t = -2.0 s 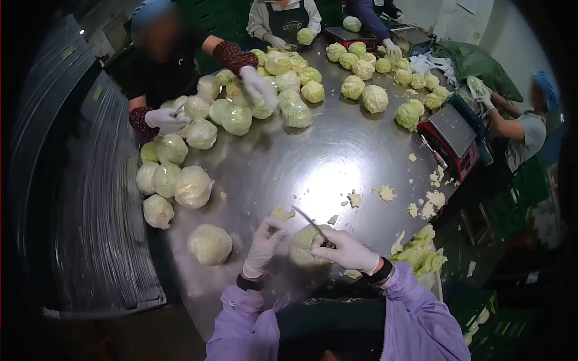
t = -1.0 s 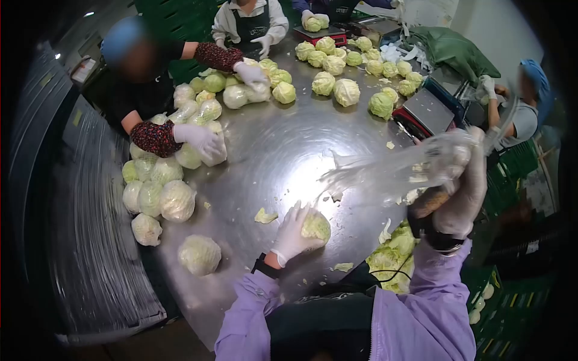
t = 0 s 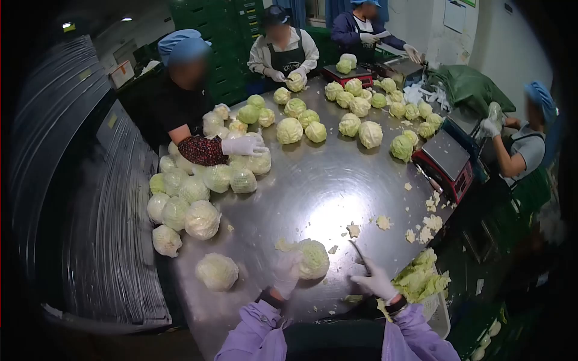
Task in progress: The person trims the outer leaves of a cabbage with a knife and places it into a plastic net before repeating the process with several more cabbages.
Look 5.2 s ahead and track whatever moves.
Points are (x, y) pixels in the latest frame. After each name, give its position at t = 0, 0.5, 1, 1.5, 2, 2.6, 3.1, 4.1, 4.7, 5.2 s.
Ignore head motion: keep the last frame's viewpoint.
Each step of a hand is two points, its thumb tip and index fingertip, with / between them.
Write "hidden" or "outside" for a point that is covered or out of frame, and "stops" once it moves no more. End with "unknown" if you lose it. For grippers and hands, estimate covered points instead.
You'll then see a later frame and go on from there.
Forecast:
curved knife: (363, 259) (329, 242) (336, 248) (386, 267) (444, 304) (403, 191) (344, 172) (345, 143) (372, 243) (366, 287)
light green cabbage: (310, 259) (309, 263) (323, 279) (305, 303) (293, 308) (264, 280) (263, 272) (264, 271) (274, 289) (335, 287)
small yellow-green cabbage: (316, 132) (316, 132) (316, 132) (316, 132) (316, 132) (316, 132) (324, 154) (304, 182) stops
white foam net: (309, 262) (308, 270) (307, 266) (374, 242) hidden hidden hidden hidden hidden hidden
left hand: (302, 261)/(302, 253) (294, 243)/(295, 241) (287, 253)/(299, 251) (322, 297)/(321, 278) (293, 314)/(282, 289) (252, 284)/(249, 272) (255, 270)/(245, 262) (262, 277)/(245, 261) (253, 291)/(264, 281) (334, 304)/(323, 268)
right hand: (352, 278)/(358, 256) (323, 248)/(327, 249) (328, 258)/(330, 256) (390, 248)/(387, 245) (421, 281)/(430, 271) (393, 194)/(399, 190) (336, 181)/(343, 171) (337, 148)/(339, 146) (365, 242)/(370, 231) (361, 295)/(358, 287)

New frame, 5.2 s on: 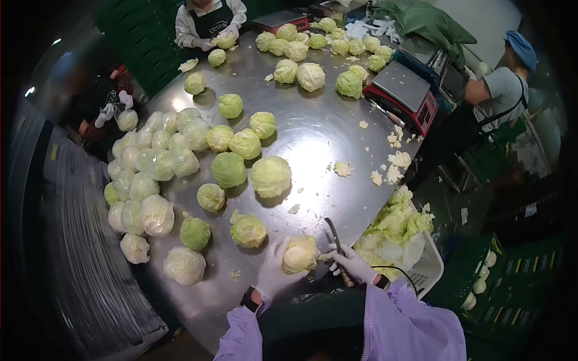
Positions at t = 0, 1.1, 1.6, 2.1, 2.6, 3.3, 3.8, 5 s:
curved knife: (338, 245) (306, 241) (311, 241) (317, 220) (327, 222) (294, 236) (316, 217) (342, 225)
light green cabbage: (300, 255) (286, 268) (300, 242) (307, 240) (288, 260) (296, 254) (298, 253) (294, 255)
left hand: (305, 273)/(281, 237) (292, 284)/(261, 254) (312, 255)/(283, 232) (317, 253)/(292, 230) (298, 278)/(273, 248) (311, 264)/(293, 243) (299, 274)/(289, 236) (304, 269)/(281, 238)
right hand: (334, 255)/(329, 246) (309, 253)/(305, 250) (321, 248)/(322, 233) (324, 232)/(326, 229) (327, 236)/(336, 218) (306, 243)/(306, 229) (313, 233)/(317, 223) (337, 249)/(341, 230)

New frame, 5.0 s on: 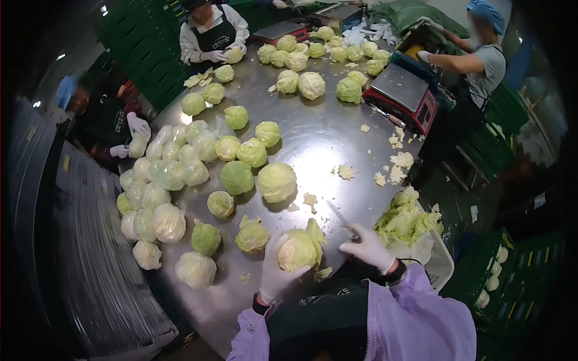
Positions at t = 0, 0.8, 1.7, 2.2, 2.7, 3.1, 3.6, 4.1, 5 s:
curved knife: (344, 224) (341, 220) (323, 222) (313, 223) (311, 148) (283, 121) (307, 93) (319, 203) (320, 251)
light green cabbage: (297, 251) (316, 232) (272, 103) (272, 103) (272, 103) (273, 101) (313, 76) (336, 67) (336, 67)
large pale cabbage: (276, 182) (276, 182) (273, 194) (292, 244) (281, 252) (274, 246) (271, 236) (280, 250) (304, 256)
left hand: (309, 267)/(286, 237) (289, 247)/(299, 238) (258, 218)/(251, 214) (299, 264)/(270, 231) (285, 263)/(256, 245) (275, 248)/(264, 237) (280, 237)/(269, 226) (280, 254)/(254, 241) (319, 262)/(290, 245)
right hand: (340, 246)/(344, 229) (330, 243)/(326, 229) (279, 198)/(277, 180) (308, 243)/(304, 230) (310, 158)/(310, 156) (288, 126)/(291, 124) (305, 98)/(311, 100) (328, 213)/(333, 215) (326, 259)/(329, 255)

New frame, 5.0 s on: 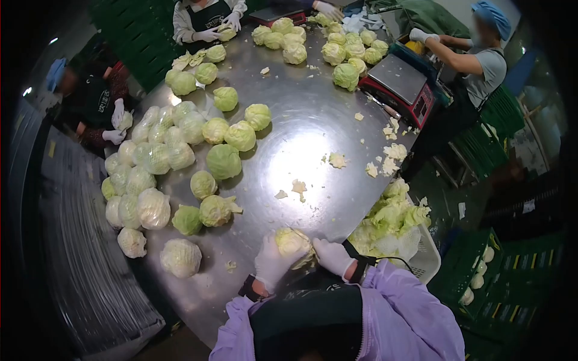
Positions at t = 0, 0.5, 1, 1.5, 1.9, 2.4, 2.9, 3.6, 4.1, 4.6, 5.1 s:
curved knife: (308, 242) (290, 233) (282, 232) (298, 211) (291, 210) (283, 226) (292, 209) (290, 219) (274, 223) (267, 225) (280, 213)
large pale cabbage: (292, 246) (277, 259) (280, 240) (286, 239) (282, 242) (275, 252) (264, 257) (275, 238) (266, 234) stops
left hand: (308, 254)/(277, 235) (277, 267)/(251, 248) (283, 238)/(268, 229) (288, 238)/(268, 228) (276, 245)/(262, 229) (276, 262)/(254, 234) (276, 271)/(255, 246) (264, 265)/(261, 259) (280, 246)/(249, 225) (277, 241)/(259, 221) (275, 247)/(259, 225)
right hand: (314, 250)/(317, 246) (294, 248)/(292, 240) (294, 242)/(292, 222) (308, 220)/(306, 219) (298, 220)/(297, 214) (287, 230)/(286, 224) (285, 227)/(290, 207) (283, 243)/(286, 215) (286, 236)/(284, 219) (279, 233)/(275, 217) (289, 224)/(286, 213)

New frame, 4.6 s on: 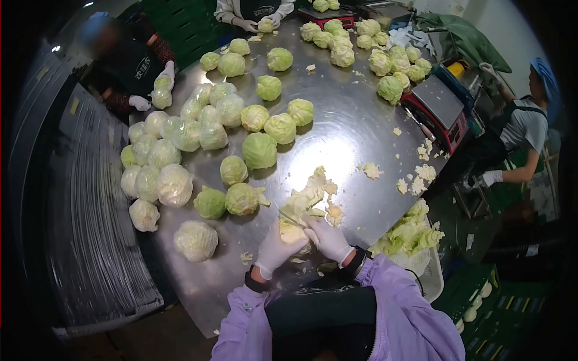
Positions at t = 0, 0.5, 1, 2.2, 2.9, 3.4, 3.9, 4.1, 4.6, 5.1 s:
curved knife: (296, 223) (311, 214) (298, 222) (303, 222) (381, 216) (335, 234) (330, 233) (359, 216) (329, 242) (348, 232)
large pale cabbage: (294, 233) (295, 237) (295, 233) (270, 237) (276, 246) (302, 245) (301, 249) (304, 250) (305, 252) (311, 259)
pale outer cabbage leaf: hidden hidden hidden (289, 235) (375, 233) (400, 241) stops
left hand: (306, 242)/(289, 217) (306, 248)/(291, 222) (306, 241)/(293, 217) (281, 248)/(249, 222) (254, 252)/(268, 226) (302, 253)/(287, 228) (305, 260)/(282, 233) (300, 263)/(284, 233) (308, 268)/(288, 239) (299, 270)/(294, 239)
right hand: (307, 233)/(306, 217) (318, 226)/(316, 214) (308, 230)/(307, 217) (301, 247)/(298, 228) (380, 232)/(380, 218) (329, 245)/(331, 236) (321, 254)/(323, 239) (341, 243)/(345, 241) (318, 257)/(327, 241) (340, 256)/(339, 227)

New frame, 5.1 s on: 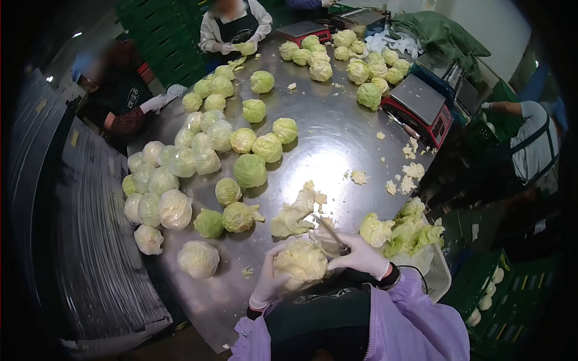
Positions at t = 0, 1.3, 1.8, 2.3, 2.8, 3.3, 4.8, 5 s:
curved knife: (332, 235) (317, 218) (317, 233) (351, 214) (310, 223) (315, 239) (298, 245) (300, 245)
large pale cabbage: (301, 264) (280, 262) (283, 264) (282, 259) (286, 251) (290, 250) stops
left hand: (291, 274)/(286, 247) (302, 260)/(292, 240) (297, 254)/(294, 240) (258, 251)/(272, 242) (287, 255)/(267, 237) (291, 256)/(269, 237) (298, 257)/(287, 241) (300, 255)/(290, 241)
right hand: (327, 257)/(324, 231) (304, 243)/(304, 234) (310, 248)/(303, 235) (347, 230)/(350, 219) (306, 248)/(314, 236) (318, 251)/(321, 247) (305, 264)/(306, 242) (312, 256)/(309, 239)

